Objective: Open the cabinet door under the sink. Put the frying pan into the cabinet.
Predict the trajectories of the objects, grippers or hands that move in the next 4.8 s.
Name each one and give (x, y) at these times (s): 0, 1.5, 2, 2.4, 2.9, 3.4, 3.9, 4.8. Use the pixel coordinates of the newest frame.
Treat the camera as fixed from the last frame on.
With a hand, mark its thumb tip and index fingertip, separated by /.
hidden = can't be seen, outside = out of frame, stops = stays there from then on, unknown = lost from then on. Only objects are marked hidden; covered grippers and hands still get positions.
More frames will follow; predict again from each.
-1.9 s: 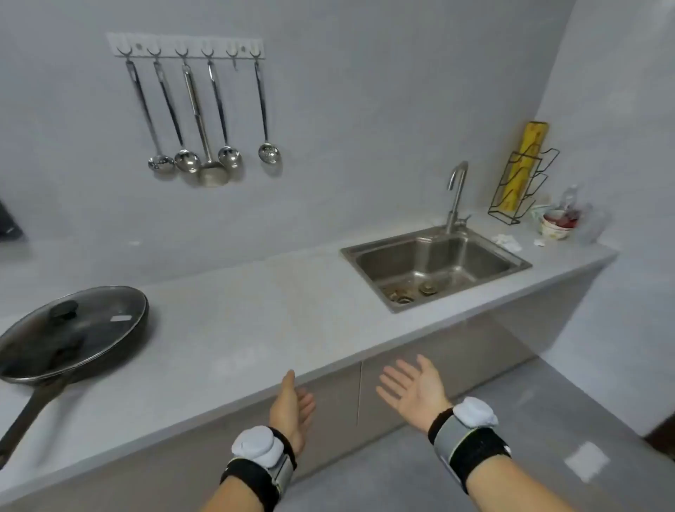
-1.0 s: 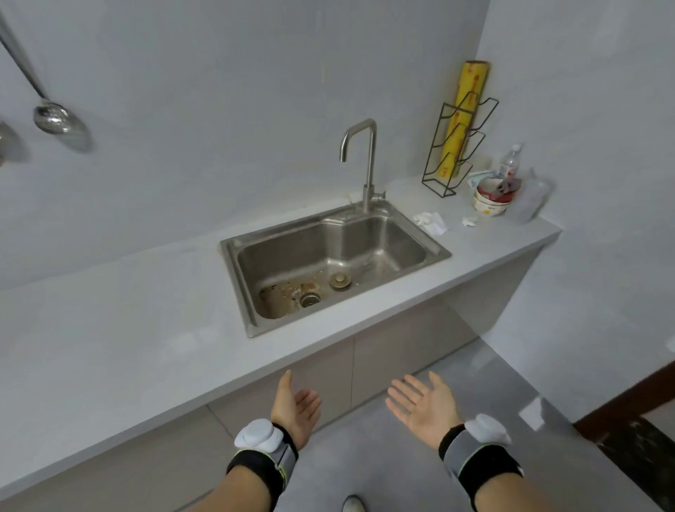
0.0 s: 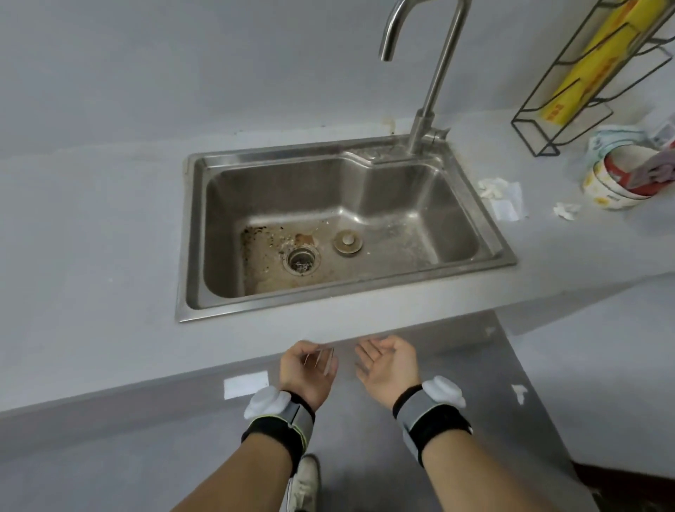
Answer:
beige cabinet door with black handle: (245, 374) (174, 498) (161, 498) (149, 499) stops
beige cabinet door with black handle: (430, 337) (421, 353) (428, 361) (464, 378) (506, 408) (544, 428) (544, 462) (544, 462)
left hand: (321, 353)/(313, 350) outside outside (337, 511)/(308, 456) (412, 499)/(384, 443) outside/(396, 471) outside outside
right hand: (375, 345)/(368, 339) (381, 398)/(377, 400) (381, 411)/(385, 422) (441, 473)/(448, 489) outside outside/(620, 496) outside/(392, 498) outside

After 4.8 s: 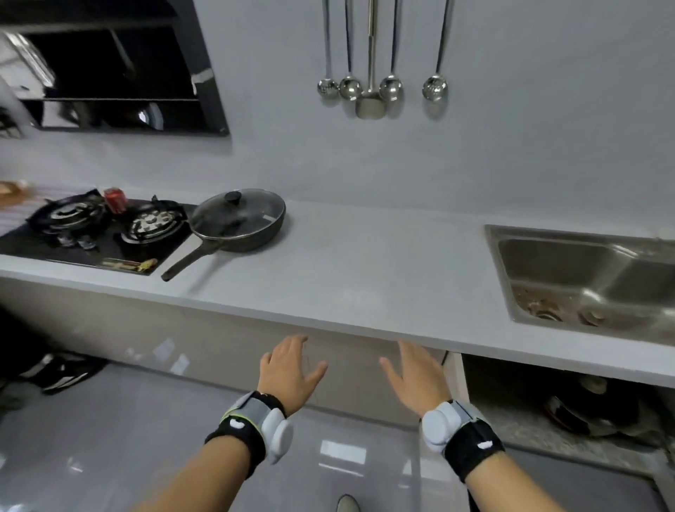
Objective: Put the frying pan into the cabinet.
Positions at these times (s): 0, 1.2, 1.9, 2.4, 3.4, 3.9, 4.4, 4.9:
black frying pan with glass lid: (237, 220) (238, 219) (281, 257) (323, 277) outside outside outside (556, 464)
left hand: (326, 361)/(307, 337) (207, 262)/(198, 260) (214, 300)/(214, 306) (235, 314)/(242, 312) outside outside outside outside
right hand: (384, 359)/(400, 340) (266, 261)/(285, 262) (215, 283)/(213, 289) (235, 293)/(233, 298) outside outside outside outside

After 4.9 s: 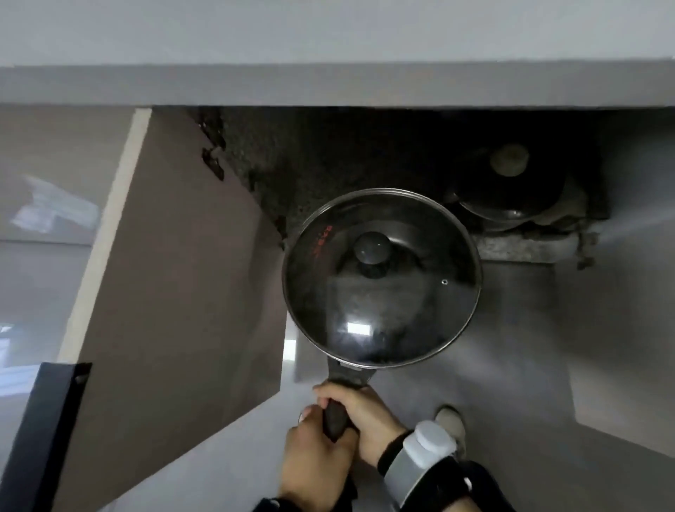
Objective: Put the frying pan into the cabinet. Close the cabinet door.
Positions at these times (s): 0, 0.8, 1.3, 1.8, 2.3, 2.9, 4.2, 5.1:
black frying pan with glass lid: (382, 279) (346, 223) (342, 206) (349, 185) (346, 151) (344, 138) (349, 157) (349, 157)
beige cabinet door with black handle: (174, 301) (174, 301) (174, 301) (174, 301) (174, 301) (174, 301) (174, 301) (227, 304)
left hand: (351, 424)/(336, 409) (345, 309)/(346, 312) (344, 284)/(343, 286) (353, 270)/(352, 283) (357, 226)/(356, 237) (349, 223)/(335, 228) (477, 425)/(430, 377) (117, 510)/(95, 471)
right hand: (308, 395)/(325, 407) (322, 296)/(331, 301) (325, 271)/(334, 276) (335, 242)/(341, 248) (361, 230)/(355, 233) (368, 224)/(361, 222) (471, 437)/(470, 362) outside

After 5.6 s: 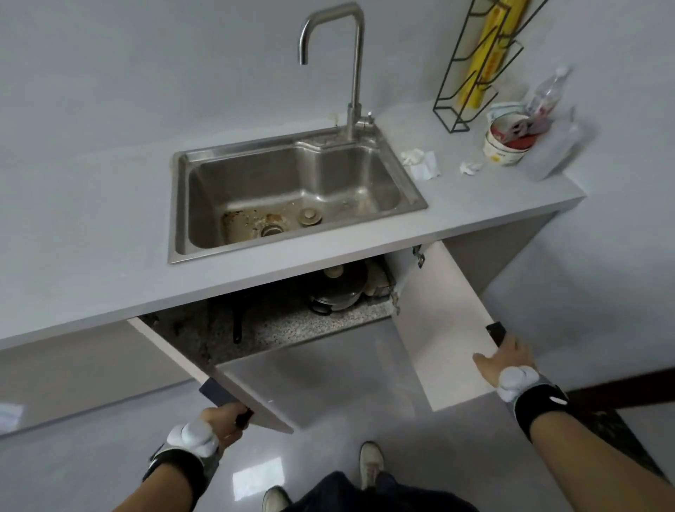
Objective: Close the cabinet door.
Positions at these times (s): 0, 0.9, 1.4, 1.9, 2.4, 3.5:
beige cabinet door with black handle: (211, 378) (216, 346) (235, 337) (248, 328) (260, 323) hidden
beige cabinet door with black handle: (445, 327) (402, 317) (365, 297) (357, 283) (326, 285) hidden
left hand: (244, 417)/(247, 420) (272, 302)/(282, 325) (254, 267)/(267, 293) (243, 248)/(271, 279) (251, 242)/(275, 267) (243, 258)/(248, 280)
right hand: (474, 358)/(506, 342) (392, 345)/(398, 357) (329, 284)/(335, 304) (318, 251)/(328, 282) (314, 242)/(319, 266) (304, 258)/(321, 280)

